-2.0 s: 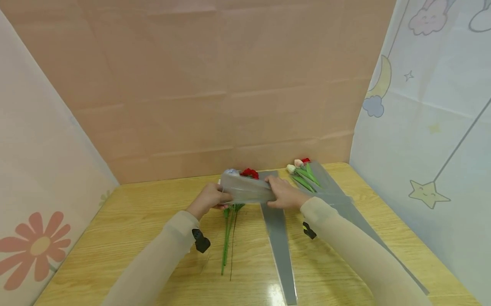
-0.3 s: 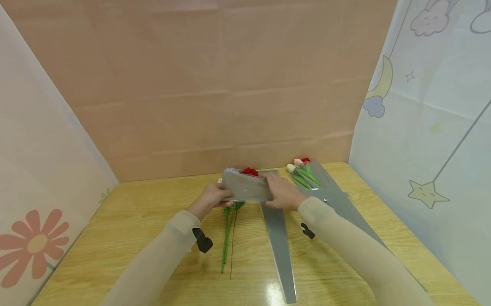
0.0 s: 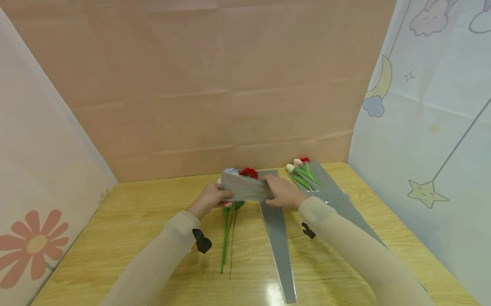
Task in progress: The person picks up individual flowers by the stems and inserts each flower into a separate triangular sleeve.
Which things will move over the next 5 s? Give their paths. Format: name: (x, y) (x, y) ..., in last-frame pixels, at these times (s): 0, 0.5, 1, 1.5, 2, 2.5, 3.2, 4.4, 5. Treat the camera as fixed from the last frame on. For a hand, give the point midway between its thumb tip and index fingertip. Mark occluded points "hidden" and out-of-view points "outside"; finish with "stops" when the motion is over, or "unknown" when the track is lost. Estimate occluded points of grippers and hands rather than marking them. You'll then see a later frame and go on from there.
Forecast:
red carnation: (236, 209) (236, 209) (236, 209) (236, 211) (233, 207) (200, 169) (166, 147) (223, 177) (225, 178)
left hand: (236, 195) (232, 191) (218, 193) (237, 219) (238, 207) (203, 173) (190, 156) (243, 183) (241, 182)

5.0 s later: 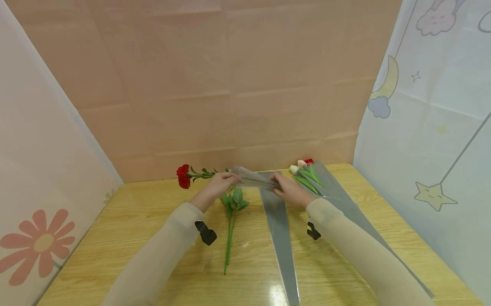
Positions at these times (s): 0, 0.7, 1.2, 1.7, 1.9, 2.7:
gray triangular plastic sleeve: (266, 180) (267, 180) (268, 180) (266, 178) (265, 178) (249, 163)
red carnation: (229, 175) (229, 175) (231, 173) (229, 171) (228, 164) (232, 124)
left hand: (244, 179) (236, 174) (238, 190) (248, 179) (245, 176) (233, 137)
right hand: (273, 187) (275, 185) (275, 185) (274, 183) (268, 182) (265, 142)

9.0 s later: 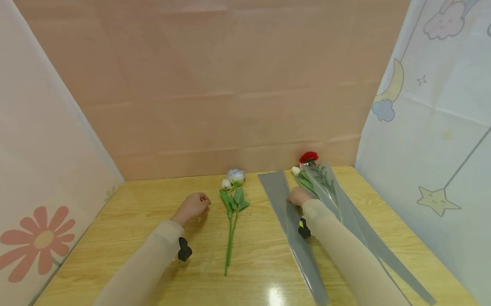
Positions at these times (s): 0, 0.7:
gray triangular plastic sleeve: (295, 231) (307, 208)
right hand: (293, 203) (291, 179)

